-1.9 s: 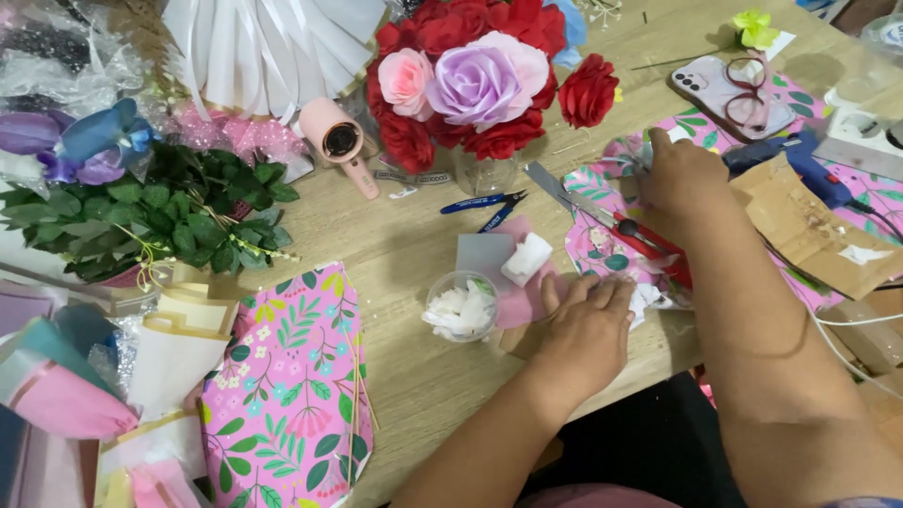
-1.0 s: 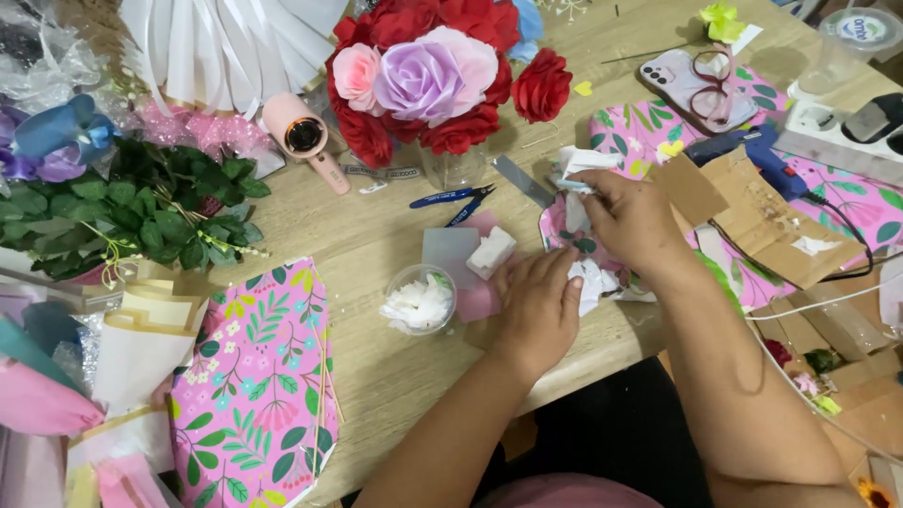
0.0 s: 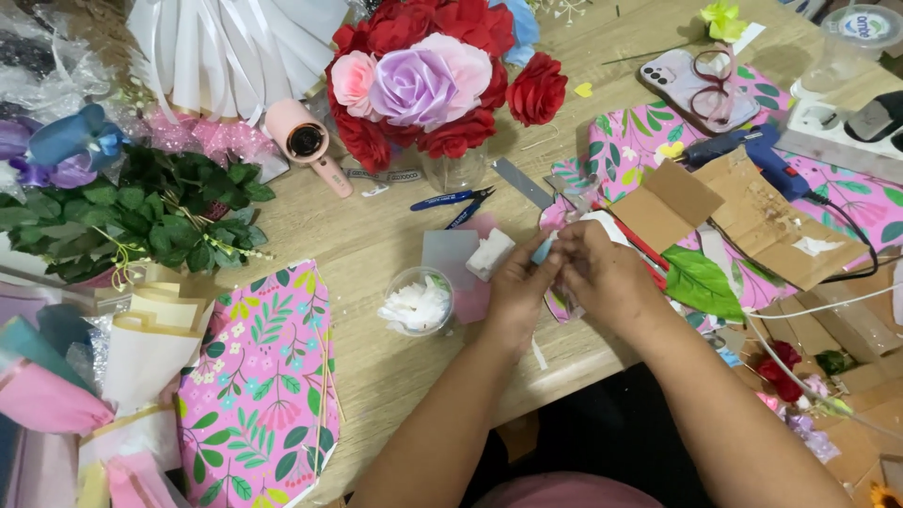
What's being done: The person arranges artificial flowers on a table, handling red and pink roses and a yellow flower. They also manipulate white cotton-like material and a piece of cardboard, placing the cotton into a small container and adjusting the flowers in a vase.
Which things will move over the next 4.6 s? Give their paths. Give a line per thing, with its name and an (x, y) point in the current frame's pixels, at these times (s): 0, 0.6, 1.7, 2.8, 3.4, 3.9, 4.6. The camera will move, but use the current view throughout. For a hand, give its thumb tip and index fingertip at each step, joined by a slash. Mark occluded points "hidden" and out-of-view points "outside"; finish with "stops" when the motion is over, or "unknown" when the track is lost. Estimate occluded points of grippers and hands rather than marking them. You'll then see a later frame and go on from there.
white tissue wad: (600, 226) (603, 232) (600, 232) (580, 229) (541, 253) (540, 275) (545, 271)
left hand: (559, 256)/(547, 225) (561, 258)/(556, 230) (592, 187)/(588, 184) (540, 194)/(549, 200) (510, 221)/(528, 233) (525, 223)/(538, 248) (535, 220)/(541, 236)
right hand: (564, 271)/(562, 237) (634, 169)/(631, 158) (604, 170)/(601, 158) (587, 174)/(608, 155) (548, 263)/(542, 247) (557, 147)/(555, 129) (555, 137)/(554, 136)

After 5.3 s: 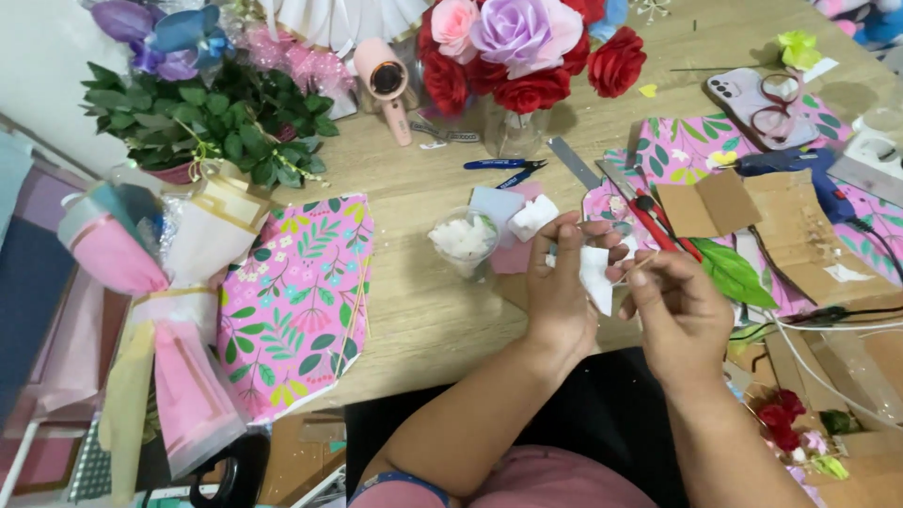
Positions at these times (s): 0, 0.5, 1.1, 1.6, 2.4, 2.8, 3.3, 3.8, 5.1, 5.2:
white tissue wad: (594, 275) (526, 346) (449, 395) (511, 393) (544, 369) (544, 379) (554, 386) (547, 382) (554, 397) (558, 399)
small light blue scrap: hidden hidden hidden (490, 395) (531, 394) (531, 403) (541, 408) (553, 411) (534, 404) (537, 407)
left hand: (566, 227)/(574, 220) (492, 323)/(537, 314) (406, 444)/(442, 380) (469, 434)/(511, 387) (470, 426)/(531, 344) (477, 436)/(536, 354) (489, 459)/(553, 360) (516, 443)/(475, 333) (520, 397)/(526, 389) (523, 398)/(526, 391)
right hand: (636, 271)/(644, 258) (538, 348)/(540, 341) (482, 420)/(464, 381) (532, 393)/(532, 363) (557, 371)/(569, 330) (557, 376)/(569, 347) (568, 368)/(575, 361) (574, 384)/(585, 384) (559, 381)/(564, 371) (565, 381)/(563, 372)

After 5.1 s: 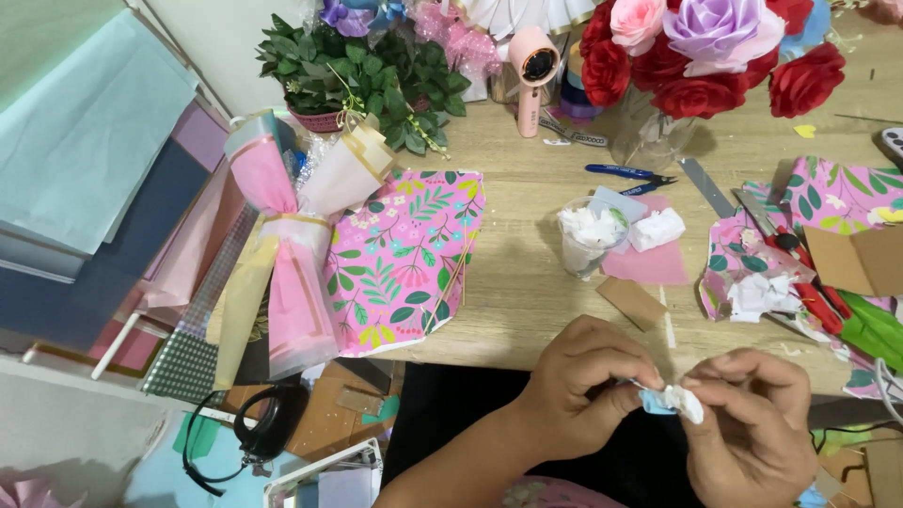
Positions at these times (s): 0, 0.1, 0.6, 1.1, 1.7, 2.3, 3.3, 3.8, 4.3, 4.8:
clear plastic cup of white scraps: (588, 237) (588, 237) (588, 237) (588, 237) (588, 237) (588, 237) (588, 237) (592, 236) (597, 288) (594, 288)
white tissue wad: (683, 402) (688, 405) (686, 393) (674, 393) (655, 389) (620, 353) (670, 357) (712, 306) (634, 274) (606, 277)
small light blue scrap: (656, 404) (660, 408) (665, 403) (675, 405) (675, 404) (639, 359) (666, 366) (726, 316) (652, 280) (602, 281)
left hand: (650, 389)/(657, 383) (654, 391)/(658, 384) (662, 393)/(659, 386) (661, 407)/(652, 340) (668, 398)/(655, 379) (630, 370)/(608, 365) (649, 347)/(621, 282) (587, 252)/(598, 256) (596, 301)/(601, 318) (597, 302)/(607, 313)
right hand: (684, 390)/(692, 380) (694, 391)/(690, 382) (674, 398)/(680, 380) (685, 397)/(677, 384) (672, 377)/(672, 385) (642, 382)/(660, 361) (668, 379)/(696, 349) (716, 320)/(768, 310) (645, 286)/(672, 267) (619, 277)/(625, 263)

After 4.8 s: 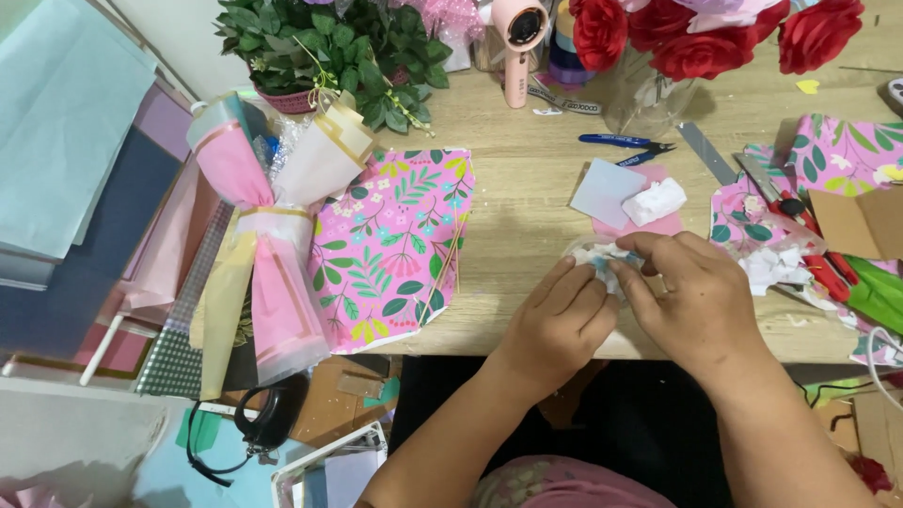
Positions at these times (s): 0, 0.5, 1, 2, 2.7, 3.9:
clear plastic cup of white scraps: (595, 275) (590, 276) (591, 293) (587, 286) (589, 278) (474, 144)
white tissue wad: (607, 261) (595, 251) (589, 281) (584, 268) (586, 262) (473, 131)
small light blue scrap: (602, 265) hidden hidden hidden hidden (469, 117)
left hand: (598, 289)/(609, 301) (618, 303)/(599, 272) (624, 309)/(549, 252) (631, 310)/(556, 236) (631, 310)/(554, 223) (507, 159)/(412, 130)
right hand: (620, 260)/(626, 245) (601, 241)/(596, 218) (599, 264)/(595, 229) (604, 263)/(604, 240) (606, 259)/(601, 237) (743, 296)/(741, 292)

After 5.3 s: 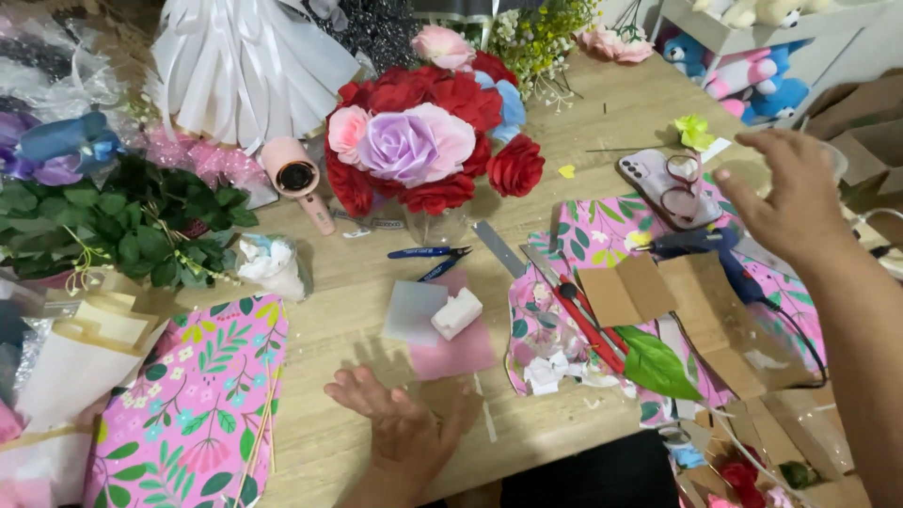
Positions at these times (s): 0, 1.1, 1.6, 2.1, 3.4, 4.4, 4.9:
yellow-green artificial rose: hidden hidden hidden hidden (726, 321) (593, 261) (466, 290)
bunch of red, pink and lavender roses: (416, 138) (416, 138) (416, 138) (416, 138) (435, 136) (431, 139) (424, 135)
left hand: (468, 387)/(395, 388) (456, 382)/(411, 355) outside/(607, 490) outside (444, 176)/(472, 159) (369, 210)/(383, 170) (376, 201)/(383, 170)
right hand: (722, 173)/(739, 140) (785, 88)/(809, 74) unknown

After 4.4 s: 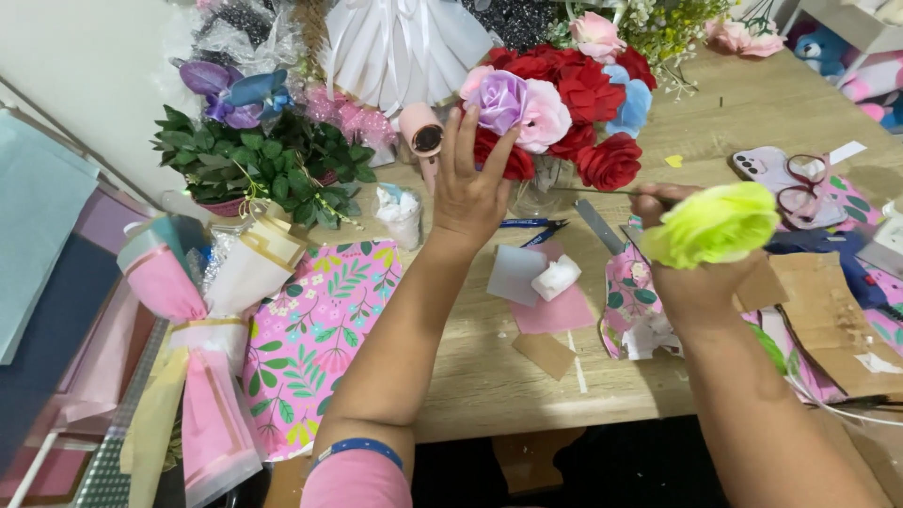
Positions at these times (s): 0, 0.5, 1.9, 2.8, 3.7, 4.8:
yellow-green artificial rose: (713, 226) (588, 240) (571, 135) (583, 139) (599, 156) (599, 156)
left hand: (490, 167)/(515, 129) (501, 158)/(515, 129) (570, 152)/(548, 77) (543, 71)/(545, 74) (534, 84)/(542, 81) (519, 264)/(525, 244)
right hand: (656, 203)/(660, 196) (568, 213)/(568, 193) (568, 162)/(578, 132) (583, 166)/(580, 133) (534, 198)/(510, 165) (686, 331)/(704, 307)

